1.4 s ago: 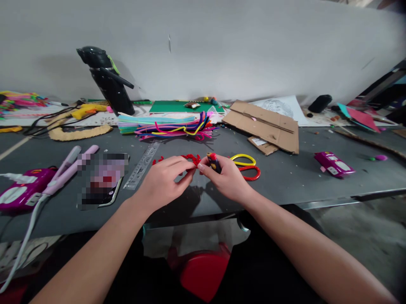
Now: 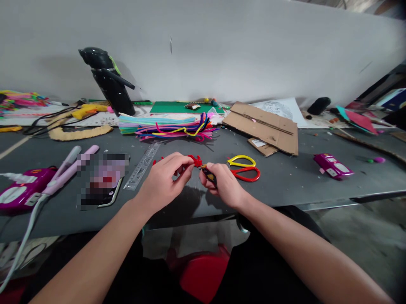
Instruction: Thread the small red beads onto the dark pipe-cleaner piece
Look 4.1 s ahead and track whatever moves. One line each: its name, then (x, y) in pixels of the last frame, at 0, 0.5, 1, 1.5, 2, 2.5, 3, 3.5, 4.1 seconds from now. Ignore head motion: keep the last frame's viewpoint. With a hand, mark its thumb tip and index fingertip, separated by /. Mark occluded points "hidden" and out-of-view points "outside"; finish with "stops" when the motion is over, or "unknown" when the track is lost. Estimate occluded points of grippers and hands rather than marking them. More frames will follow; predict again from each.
left hand: (191, 169)/(194, 166) (191, 168)/(196, 166) (188, 169)/(195, 166) (198, 168)/(197, 171) (196, 173)/(195, 177) (197, 171)/(198, 176) (198, 172)/(199, 177) (195, 169)/(193, 171) (191, 172)/(197, 169)
right hand: (206, 165)/(206, 183) (207, 165)/(205, 183) (206, 164)/(204, 182) (208, 160)/(206, 182) (207, 165)/(207, 192) (208, 167)/(207, 191) (208, 167)/(206, 190) (211, 155)/(206, 186) (207, 163)/(207, 187)

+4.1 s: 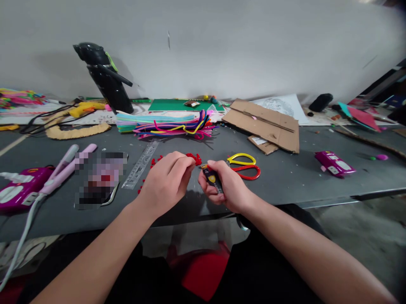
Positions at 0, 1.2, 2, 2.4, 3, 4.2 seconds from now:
left hand: (190, 171)/(195, 167) (192, 172)/(196, 166) (193, 174)/(198, 166) (193, 174)/(198, 167) (189, 170)/(192, 168) (164, 156)/(165, 157)
right hand: (206, 162)/(206, 186) (209, 163)/(205, 180) (208, 169)/(205, 183) (208, 170)/(205, 182) (212, 159)/(205, 181) (207, 161)/(200, 189)

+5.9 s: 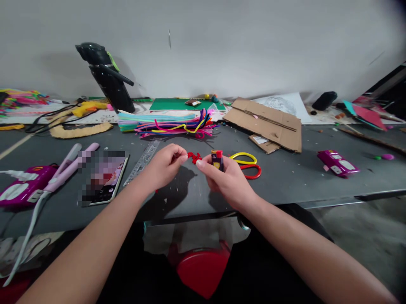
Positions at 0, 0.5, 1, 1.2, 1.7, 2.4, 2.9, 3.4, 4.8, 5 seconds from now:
dark lighter with red button: (217, 163) (214, 164) (215, 163) (215, 162) (216, 158) (208, 176) (208, 175) (207, 176) (205, 173) (202, 173)
small red bead-like piece: (188, 155) (193, 166) (194, 166) (195, 165) (193, 162) hidden hidden hidden hidden hidden
left hand: (187, 156)/(184, 160) (190, 169)/(190, 171) (190, 171)/(193, 169) (190, 171)/(194, 169) (187, 168)/(193, 167) (185, 170)/(195, 167) (186, 166)/(193, 161) (186, 167)/(194, 162) (193, 163)/(196, 165) (193, 163)/(195, 166)
right hand: (201, 160)/(202, 170) (196, 166)/(199, 174) (197, 164)/(201, 173) (197, 163)/(202, 172) (205, 152)/(202, 167) (204, 160)/(201, 184) (205, 157)/(201, 182) (204, 161)/(200, 181) (203, 158)/(200, 172) (202, 160)/(199, 172)

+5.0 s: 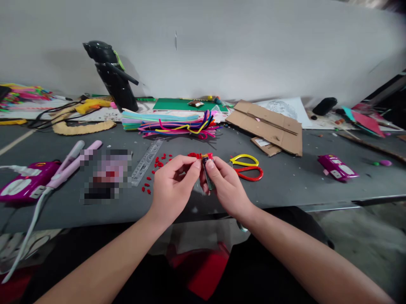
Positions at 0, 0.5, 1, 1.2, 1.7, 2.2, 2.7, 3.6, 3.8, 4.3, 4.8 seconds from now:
dark lighter with red button: (208, 173) (206, 172) (207, 173) (207, 173) (206, 173) (209, 170) (222, 161) stops
small red bead-like piece: hidden hidden hidden hidden hidden (192, 151) (202, 163) (203, 164) (203, 163) (202, 163) (197, 159)
left hand: (199, 164)/(200, 166) (200, 163)/(203, 165) (200, 163)/(202, 164) (200, 163)/(202, 163) (201, 163)/(202, 164) (195, 159)/(196, 160) (204, 171)/(206, 175) (202, 170)/(202, 167) (198, 171)/(202, 164) (195, 170)/(202, 167) (193, 165)/(197, 163)
right hand: (208, 161)/(205, 173) (207, 164)/(199, 169) (207, 165)/(198, 171) (207, 164)/(197, 169) (208, 164)/(197, 170) (212, 157)/(201, 166) (207, 165)/(201, 164) (206, 165)/(207, 166) stops

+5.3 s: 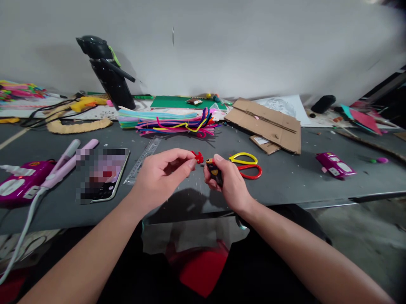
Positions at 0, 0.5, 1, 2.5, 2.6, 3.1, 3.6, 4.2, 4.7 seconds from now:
left hand: (195, 163)/(196, 163) (199, 167)/(199, 167) (197, 162)/(197, 165) (191, 166)/(191, 167) (187, 164)/(186, 165) (163, 152)/(163, 155) (164, 152)/(165, 153) (165, 152)/(166, 153) (166, 145)/(166, 147)
right hand: (214, 153)/(208, 179) (212, 157)/(208, 181) (218, 150)/(210, 179) (223, 148)/(211, 178) (222, 148)/(211, 178) (217, 150)/(210, 180) (215, 152)/(209, 183) (212, 153)/(208, 185) (216, 149)/(209, 183)

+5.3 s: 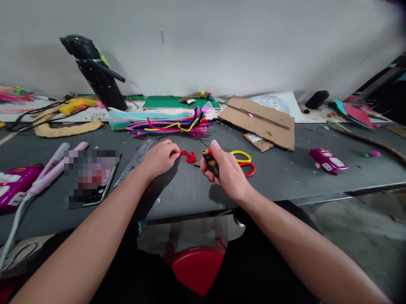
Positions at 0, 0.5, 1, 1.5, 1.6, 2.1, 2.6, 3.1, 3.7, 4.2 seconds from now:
dark lighter with red button: (212, 162) (211, 154) (206, 158) (207, 157) (207, 157) (203, 169) (201, 171) (203, 169) stops
small red bead-like piece: (181, 153) (190, 155) (187, 164) (189, 162) (188, 161) (184, 159) (185, 159) (187, 161) stops
left hand: (179, 154)/(179, 157) (188, 156)/(185, 158) (190, 164)/(187, 169) (191, 164)/(189, 169) (190, 165)/(188, 169) (183, 161)/(183, 163) (178, 165)/(185, 165) (187, 164)/(186, 166) stops
right hand: (215, 139)/(204, 172) (194, 161)/(197, 156) (188, 166)/(193, 166) (189, 163)/(193, 164) (190, 162)/(193, 164) (200, 152)/(198, 176) (200, 159)/(199, 179) (201, 150)/(200, 178) (203, 155)/(201, 178) (204, 150)/(199, 178)

